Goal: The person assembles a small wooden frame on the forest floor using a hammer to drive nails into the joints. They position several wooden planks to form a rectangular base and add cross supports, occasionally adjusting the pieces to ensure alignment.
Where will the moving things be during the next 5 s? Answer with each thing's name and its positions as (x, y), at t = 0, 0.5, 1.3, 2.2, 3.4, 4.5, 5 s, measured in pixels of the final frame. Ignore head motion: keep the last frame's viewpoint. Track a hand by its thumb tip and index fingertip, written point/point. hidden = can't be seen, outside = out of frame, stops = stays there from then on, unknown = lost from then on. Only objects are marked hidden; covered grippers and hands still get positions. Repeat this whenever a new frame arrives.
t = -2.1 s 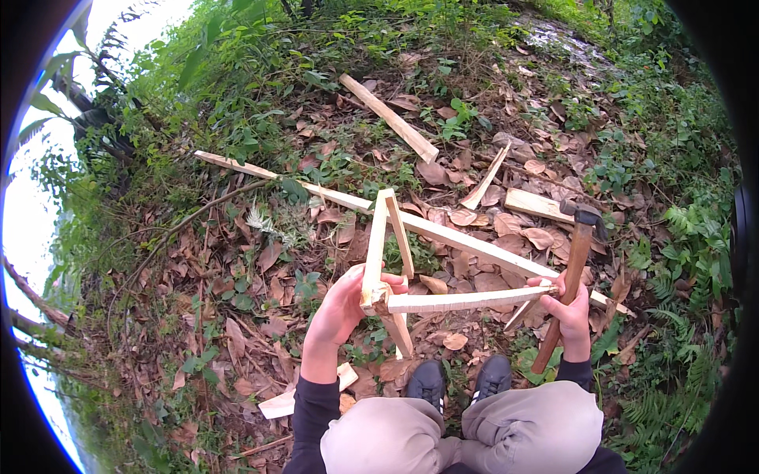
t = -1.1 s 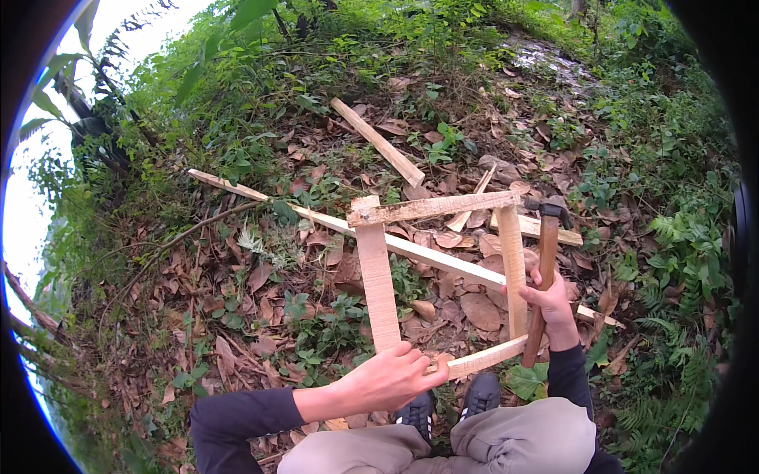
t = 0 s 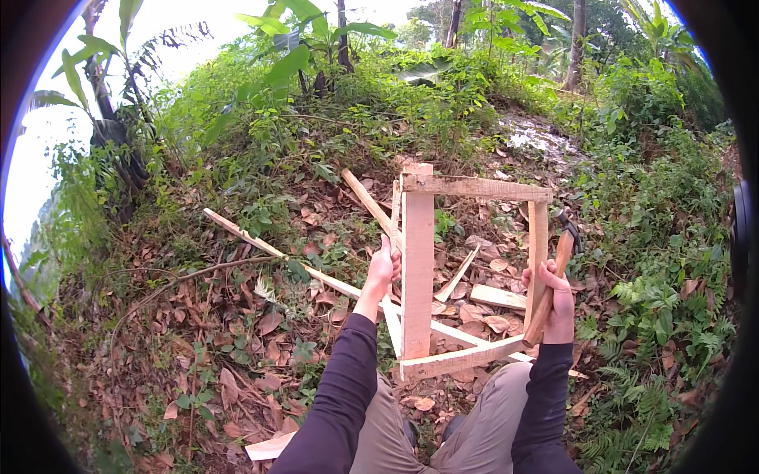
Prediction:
claw hammer with wooden handle: (556, 273) (552, 271) (538, 265) (554, 275) (494, 363) (505, 364) (537, 357)
nailed wooden frame: (468, 273) (459, 273) (457, 265) (397, 302) (415, 371) (412, 388) (411, 382)
wide pale wooden plank: (273, 447) (273, 447) (273, 447) (273, 447) (273, 447) (273, 447) (294, 412)
left hand: (382, 235)/(394, 259) (367, 233)/(377, 255) (407, 231)/(422, 243) (384, 283)/(371, 287) (414, 358)/(405, 353) (314, 429)/(303, 417) (322, 444)/(304, 424)
right hand: (542, 266)/(553, 269) (535, 266)/(548, 268) (517, 265)/(531, 265) (540, 259)/(543, 269) (476, 373)/(484, 365) (489, 378)/(499, 369) (523, 364)/(530, 361)

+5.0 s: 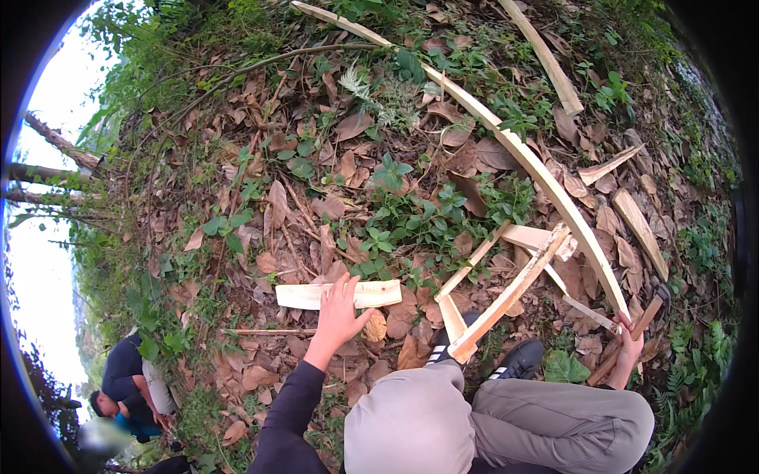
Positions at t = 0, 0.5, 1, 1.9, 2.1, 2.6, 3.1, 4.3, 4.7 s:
claw hammer with wooden handle: (638, 328) (650, 316) (640, 319) hidden hidden outside outside hidden hidden
wide pale wooden plank: (338, 294) (336, 293) (346, 313) hidden hidden outside outside hidden hidden
left hand: (367, 310)/(354, 278) (347, 313)/(345, 284) (331, 320)/(335, 304) unknown
right hand: (622, 324)/(629, 326) (643, 309)/(639, 305) (633, 328)/(640, 332) unknown

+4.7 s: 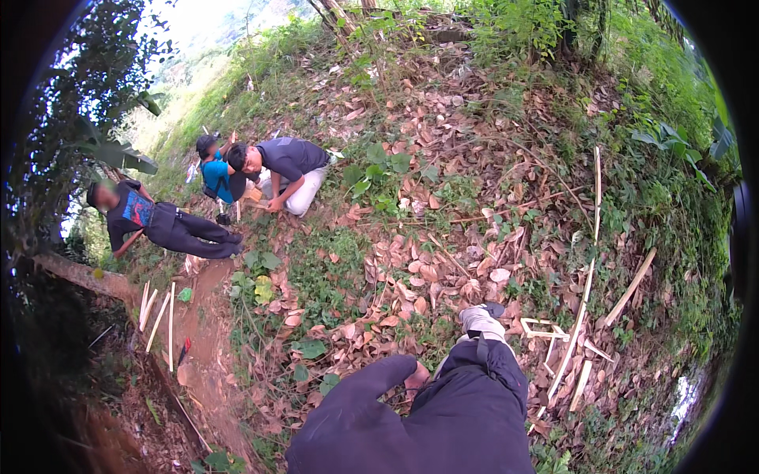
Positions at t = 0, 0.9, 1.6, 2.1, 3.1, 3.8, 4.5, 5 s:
claw hammer with wooden handle: hidden hidden (451, 443) (467, 430) (459, 419) (501, 383) (527, 413) (524, 414)
nailed wooden frame: (546, 337) (546, 337) (546, 337) (546, 337) (546, 337) (546, 337) (546, 340) (551, 353)
wide pale wooden plank: hidden hidden hidden (454, 427) (450, 407) (502, 367) (530, 404) (529, 404)
left hand: (432, 389)/(429, 390) (425, 389)/(419, 402) (391, 321)/(386, 327) (450, 309)/(445, 306) (447, 374)/(447, 374) (458, 353)/(452, 332) (556, 339)/(558, 333) (561, 356)/(565, 348)
right hand: (519, 414)/(524, 418) (507, 434)/(510, 440) (438, 437)/(435, 443) (451, 430)/(455, 434) (453, 407)/(456, 416) (501, 373)/(501, 380) (530, 409)/(530, 413) (528, 407)/(527, 413)

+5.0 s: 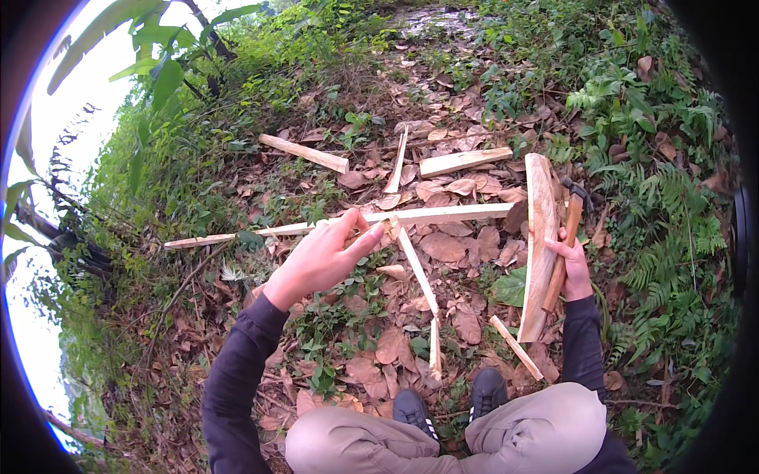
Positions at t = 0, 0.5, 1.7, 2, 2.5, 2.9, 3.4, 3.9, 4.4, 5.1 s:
claw hammer with wooden handle: (567, 243) (526, 280) (569, 287) (562, 292) (482, 298) (436, 291) (475, 270) (472, 270) (463, 269) (465, 262)
nailed wooden frame: (379, 273) (393, 288) (375, 265) (404, 283) (418, 291) stops
wide pale wooden plank: (541, 246) (498, 294) (544, 291) (538, 298) (459, 309) (417, 296) (459, 294) (457, 295) (452, 298) (459, 301)
left hand: (377, 235)/(357, 235) (419, 268)/(381, 259) (333, 273)/(328, 292) (386, 308)/(386, 327) (423, 340)/(428, 340) (421, 351)/(420, 352) (450, 346)/(452, 346) (451, 350)/(453, 348) (451, 353)/(449, 354) (409, 331)/(394, 326)
right hand: (549, 243)/(561, 236) (504, 291)/(521, 279) (552, 286)/(564, 280) (549, 292)/(559, 286) (465, 303)/(479, 294) (422, 289)/(433, 284) (466, 291)/(478, 280) (464, 296)/(473, 280) (445, 297)/(469, 283) (447, 293)/(469, 278)

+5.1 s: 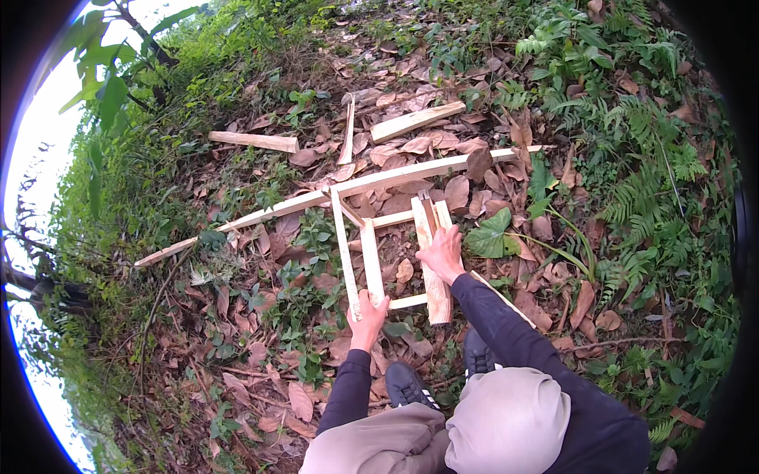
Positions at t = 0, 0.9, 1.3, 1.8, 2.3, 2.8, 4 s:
claw hammer with wooden handle: (431, 219) (423, 228) (426, 228) (418, 228) (397, 194) stops
short thick wooden plank: (417, 120) (417, 120) (417, 120) (417, 120) (419, 118) (421, 127) (397, 292)
left hand: (385, 300)/(368, 298) (299, 245)/(301, 245) (326, 209)/(318, 212) (347, 192)/(327, 196) (351, 196)/(333, 199) (346, 199)/(329, 202) (395, 357)/(391, 349)
right hand: (418, 255)/(438, 235) (417, 266)/(438, 246) (418, 268)/(441, 250) (426, 259)/(444, 250) (411, 132)/(403, 118) (416, 133)/(404, 115) (399, 261)/(409, 254)

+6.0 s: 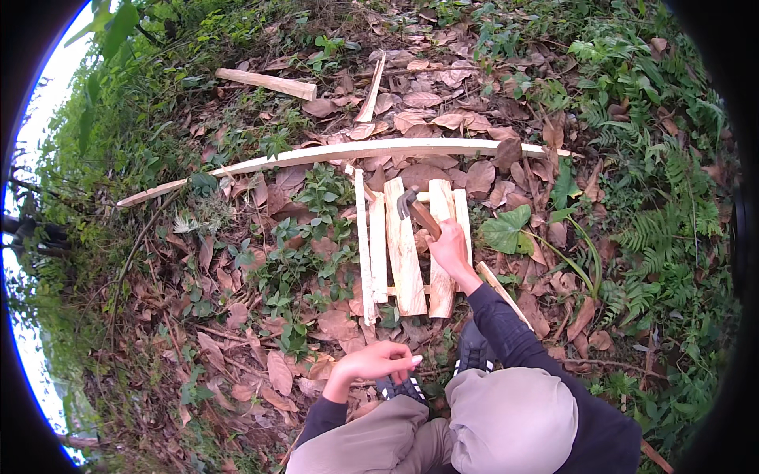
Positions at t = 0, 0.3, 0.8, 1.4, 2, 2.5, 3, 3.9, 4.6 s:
claw hammer with wooden handle: (425, 219) (434, 214) (429, 211) (439, 210) (435, 211) (449, 211) (444, 204) (455, 220) (451, 219)
short thick wooden plank: (403, 248) (403, 244) (406, 247) (403, 245) (400, 246) (401, 245) (398, 241) stops
left hand: (416, 355)/(405, 361) (429, 307)/(395, 283) (424, 313)/(395, 283) (419, 302)/(391, 279) (415, 268)/(388, 248) (416, 267)/(370, 254) (413, 258)/(370, 242) (396, 246)/(381, 221) (411, 252)/(392, 226)
right hand: (427, 239)/(437, 234) (433, 236)/(450, 225) (425, 232)/(439, 224) (435, 233)/(453, 223) (429, 235)/(449, 226) (433, 235)/(462, 229) (433, 232)/(457, 223) (450, 238)/(458, 241) (438, 240)/(456, 238)

